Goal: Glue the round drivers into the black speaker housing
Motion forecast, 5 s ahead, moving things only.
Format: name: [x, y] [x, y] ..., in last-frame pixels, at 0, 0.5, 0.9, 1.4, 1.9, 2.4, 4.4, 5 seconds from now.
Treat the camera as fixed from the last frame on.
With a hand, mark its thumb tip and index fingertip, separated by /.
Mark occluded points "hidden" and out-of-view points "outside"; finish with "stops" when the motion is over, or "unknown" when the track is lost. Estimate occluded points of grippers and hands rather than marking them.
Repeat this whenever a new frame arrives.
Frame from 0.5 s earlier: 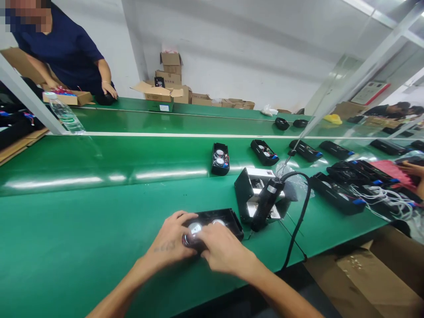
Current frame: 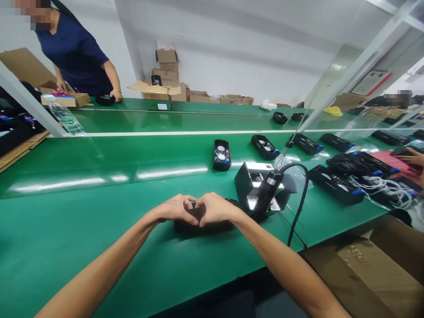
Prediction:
black speaker housing with two round drivers: [205, 218] [205, 218] [205, 218] [205, 219] [209, 223] [209, 231] stops
black corded electric screwdriver: [266, 194] [266, 194] [266, 194] [266, 194] [266, 194] [272, 201] hidden [308, 187]
left hand: [196, 224]/[189, 221] [196, 226]/[188, 221] [198, 227]/[190, 221] [198, 227]/[190, 221] [195, 241]/[191, 235] [188, 244]/[193, 245] [191, 243]/[195, 244] [195, 241]/[198, 243]
right hand: [200, 228]/[198, 217] [198, 230]/[196, 218] [197, 230]/[198, 220] [198, 230]/[201, 220] [223, 211]/[220, 199] [255, 201]/[262, 196] unknown

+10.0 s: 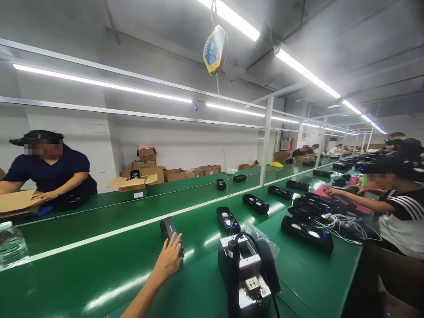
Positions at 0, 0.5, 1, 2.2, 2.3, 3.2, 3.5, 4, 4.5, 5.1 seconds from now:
black speaker housing with two round drivers: [171, 237] [160, 246] [164, 252] stops
left hand: [177, 259]/[182, 251] [158, 277]/[160, 279] outside outside outside outside outside outside outside outside

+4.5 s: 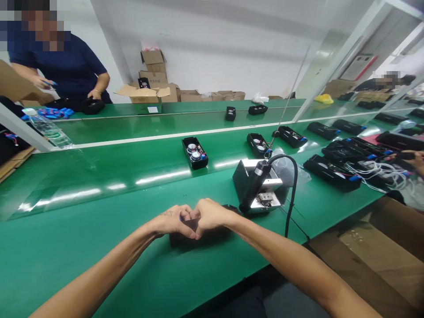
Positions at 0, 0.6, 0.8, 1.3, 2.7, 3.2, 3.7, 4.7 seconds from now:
black speaker housing with two round drivers: [203, 226] [207, 231] [209, 240] [207, 244] [209, 237] stops
black corded electric screwdriver: [255, 185] [255, 185] [254, 186] [261, 192] hidden [222, 225] [220, 241] [326, 212]
left hand: [196, 238]/[185, 229] [194, 253]/[187, 242] [189, 259]/[193, 260] [186, 259]/[192, 261] [202, 255]/[210, 249] [203, 251]/[211, 242] [204, 253]/[209, 241] [225, 248]/[225, 243]
right hand: [195, 240]/[198, 229] [218, 217]/[215, 205] [250, 193]/[261, 180] [250, 197]/[251, 196] unknown

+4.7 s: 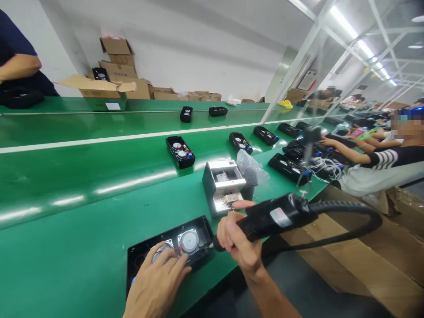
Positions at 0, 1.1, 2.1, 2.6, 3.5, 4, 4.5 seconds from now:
black speaker housing with two round drivers: [171, 254] [171, 254] [169, 228] [170, 235] [176, 250] [172, 242] [167, 234]
black corded electric screwdriver: [265, 220] [206, 254] [245, 204] [227, 198] stops
left hand: [186, 263]/[188, 256] [181, 264]/[186, 272] [173, 213]/[174, 220] [173, 227]/[182, 225] [166, 272]/[166, 271] [166, 268]/[165, 263] [159, 216]/[147, 233]
right hand: [230, 221]/[237, 207] [183, 258]/[189, 245] [229, 207]/[240, 197] [205, 235]/[207, 223] [176, 271]/[170, 273] [176, 259]/[166, 256] [168, 225]/[168, 221]

